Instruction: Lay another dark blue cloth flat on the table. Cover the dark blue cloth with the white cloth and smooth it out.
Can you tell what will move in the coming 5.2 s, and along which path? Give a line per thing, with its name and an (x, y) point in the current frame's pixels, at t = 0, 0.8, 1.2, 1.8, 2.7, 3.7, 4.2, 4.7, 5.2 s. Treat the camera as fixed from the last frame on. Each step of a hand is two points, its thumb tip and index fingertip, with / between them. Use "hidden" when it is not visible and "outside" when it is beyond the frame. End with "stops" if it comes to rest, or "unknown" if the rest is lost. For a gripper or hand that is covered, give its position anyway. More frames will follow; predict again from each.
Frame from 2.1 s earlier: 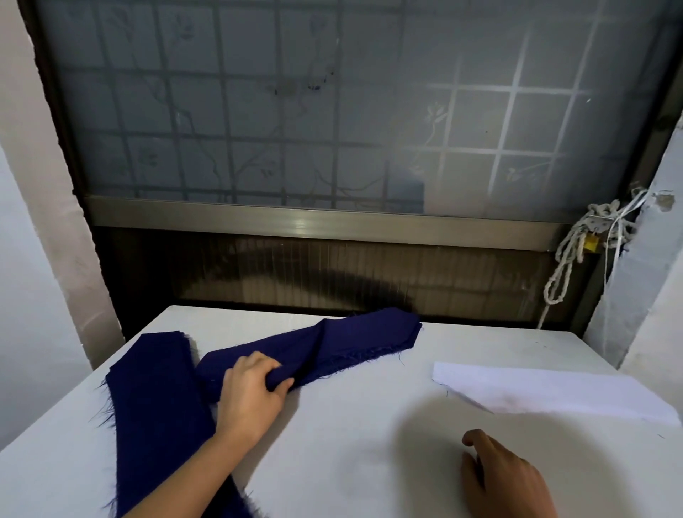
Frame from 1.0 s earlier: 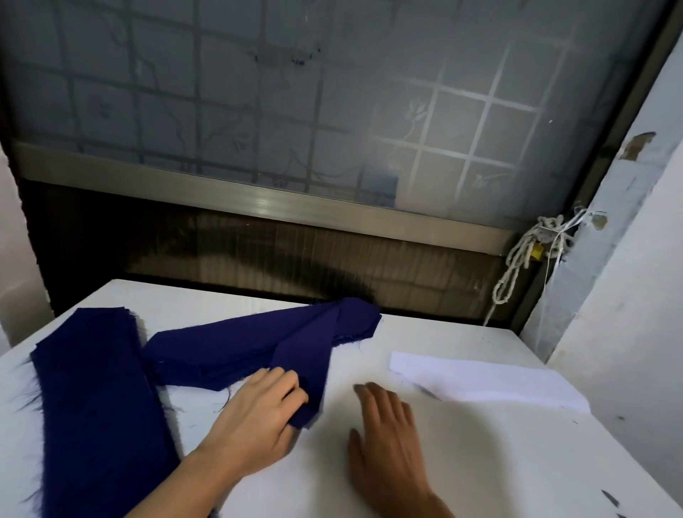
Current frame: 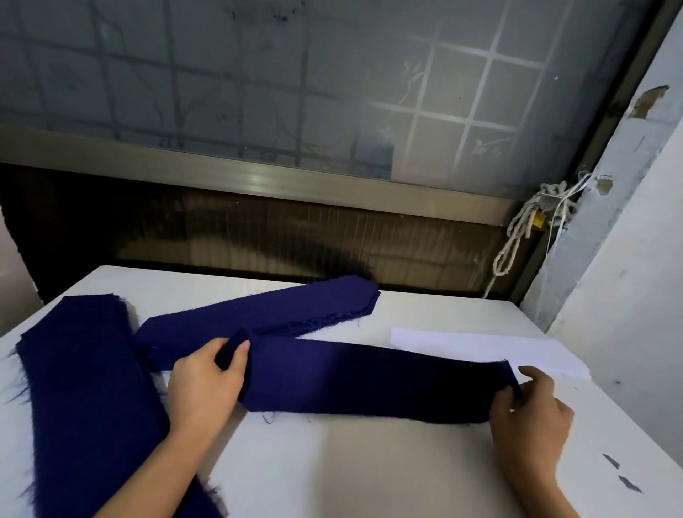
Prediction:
dark blue cloth strip: (371, 381) (379, 408) (387, 410) stops
left hand: (244, 341)/(239, 346) (254, 367)/(248, 348) (261, 364)/(258, 346) (266, 368)/(269, 357) (265, 369)/(270, 366) (263, 375)/(268, 376) stops
right hand: (508, 395)/(516, 374) (472, 364)/(469, 348) (426, 344)/(426, 338) (429, 343)/(431, 346) (438, 345)/(437, 352) (449, 345)/(450, 354) (432, 343)/(440, 349) (443, 342)/(442, 352) (414, 338)/(419, 336)

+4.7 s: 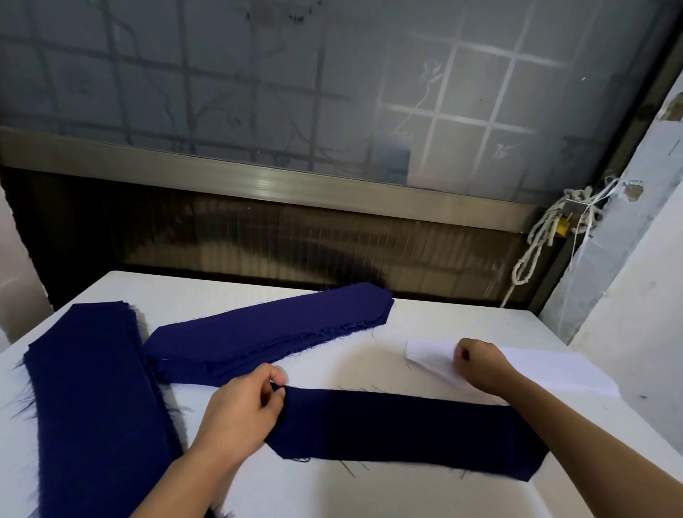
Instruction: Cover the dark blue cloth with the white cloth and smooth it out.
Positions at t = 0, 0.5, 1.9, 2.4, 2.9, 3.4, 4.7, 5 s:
right hand: (462, 356)/(462, 365) (431, 350)/(436, 348) (432, 352)/(432, 356) (433, 350)/(433, 354) (423, 357)/(423, 354) (435, 356)/(431, 356) (439, 363)/(432, 363) (435, 355)/(436, 364)

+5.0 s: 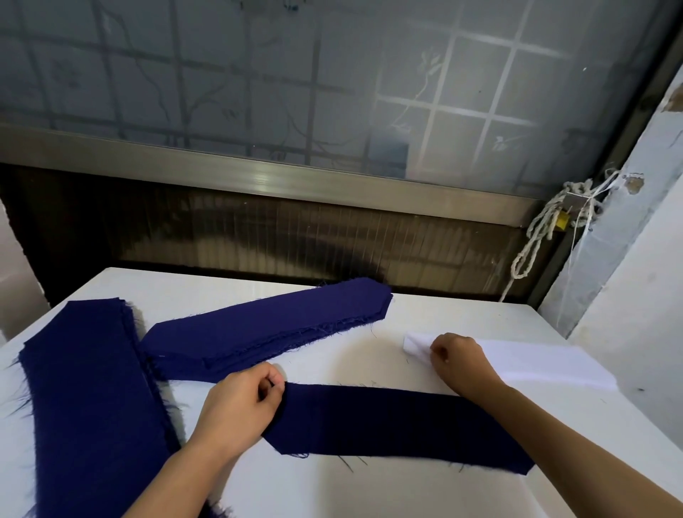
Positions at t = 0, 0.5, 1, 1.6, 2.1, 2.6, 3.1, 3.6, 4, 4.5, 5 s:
white cloth strip: (513, 360) (543, 360) (461, 396) (409, 403) (392, 395) (405, 389) (396, 400) stops
left hand: (274, 386)/(279, 393) (270, 375)/(278, 379) (279, 372)/(285, 386) (295, 385)/(288, 396) (282, 366)/(265, 385) (262, 352)/(249, 382) (262, 362)/(251, 389) (263, 367)/(256, 393) (264, 356)/(249, 386) (261, 366)/(255, 391) (252, 358)/(262, 360)
right hand: (433, 350)/(434, 359) (499, 320)/(491, 315) (354, 379)/(342, 355) (336, 389)/(333, 348) (427, 393)/(419, 385) (521, 388)/(525, 391) (516, 401)/(531, 430) (519, 412)/(533, 438) (533, 397)/(530, 421) (528, 413)/(534, 386) (537, 402)/(548, 382)

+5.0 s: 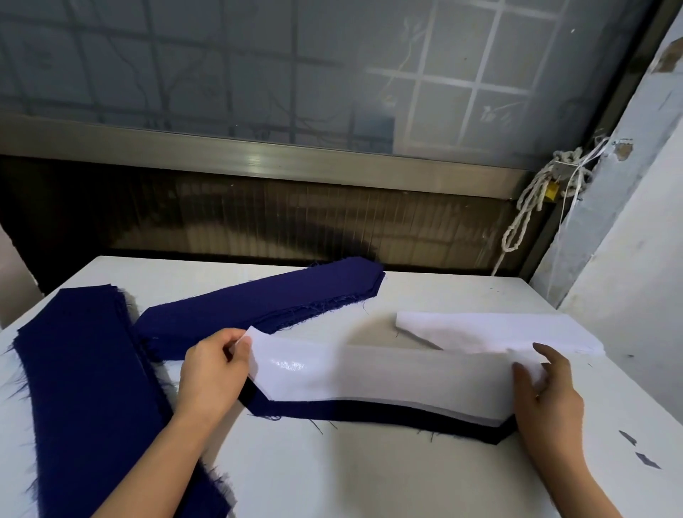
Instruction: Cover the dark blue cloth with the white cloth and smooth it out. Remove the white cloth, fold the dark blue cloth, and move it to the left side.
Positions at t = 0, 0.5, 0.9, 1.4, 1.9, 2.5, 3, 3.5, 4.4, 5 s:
white cloth strip: (384, 375) (378, 388) stops
dark blue cloth strip: (264, 301) (264, 301) (264, 301) (264, 301) (271, 298) (271, 299) (270, 299) (282, 293) (292, 292) (304, 298)
left hand: (244, 336)/(253, 338) (238, 347)/(240, 353) (230, 347)/(209, 327) (236, 338)/(211, 329) (185, 322)/(180, 324) (208, 326)/(209, 331) (201, 323)/(180, 313) (215, 324)/(194, 283) (233, 326)/(246, 299) (249, 317)/(257, 304)
right hand: (522, 367)/(533, 347) (505, 392)/(507, 363) (509, 389)/(524, 367) (511, 394)/(514, 378) (503, 401)/(505, 384) (504, 403)/(505, 387) (503, 404)/(504, 389) (503, 404)/(505, 387) (508, 382)/(514, 373) (296, 334)/(285, 321)

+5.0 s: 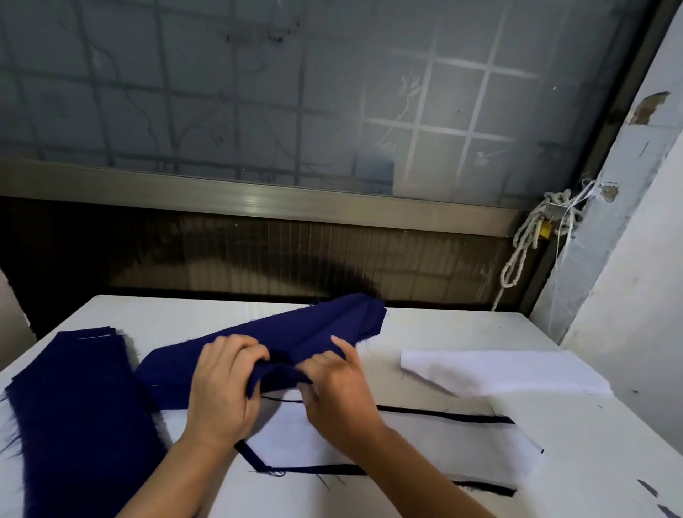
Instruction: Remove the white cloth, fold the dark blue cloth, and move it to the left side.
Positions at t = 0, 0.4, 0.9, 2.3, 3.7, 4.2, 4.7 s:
dark blue cloth strip: (309, 340) (342, 367) (387, 435) (389, 445) (101, 473) (99, 468) (93, 432)
left hand: (255, 363)/(263, 349) (233, 340)/(236, 346) (259, 386)/(237, 408) (303, 422)/(275, 404) (70, 310)/(75, 288) (83, 347)/(93, 321) (203, 362)/(192, 355)
right hand: (303, 380)/(291, 365) (465, 388)/(455, 378) (507, 410)/(516, 391) (484, 437)/(502, 438) unknown

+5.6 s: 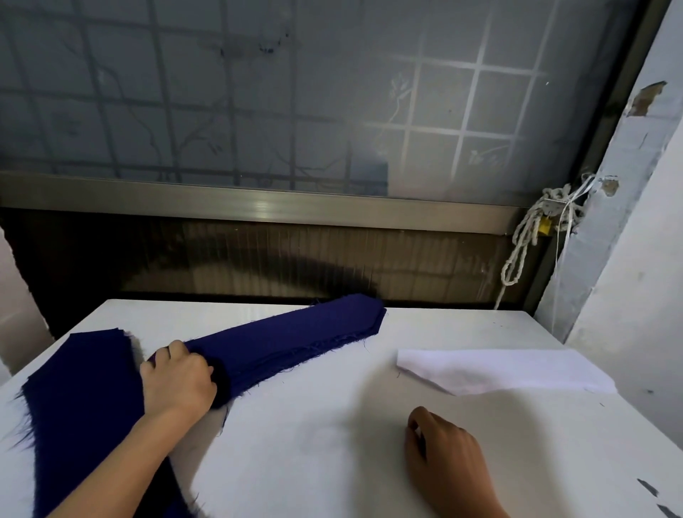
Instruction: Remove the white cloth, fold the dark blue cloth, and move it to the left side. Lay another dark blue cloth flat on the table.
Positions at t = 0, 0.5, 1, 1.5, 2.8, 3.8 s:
dark blue cloth strip: (275, 340) (276, 339) (278, 338) (334, 361) (408, 469) (407, 473)
left hand: (207, 363)/(199, 367) (196, 359)/(194, 369) (225, 359)/(213, 332) (316, 440)/(303, 428) (281, 410)/(281, 404) (277, 404)/(281, 411)
right hand: (410, 435)/(415, 440) (412, 433)/(416, 437) (414, 433)/(419, 438) (390, 436)/(388, 394) (441, 375)/(445, 355) (424, 357)/(428, 362)

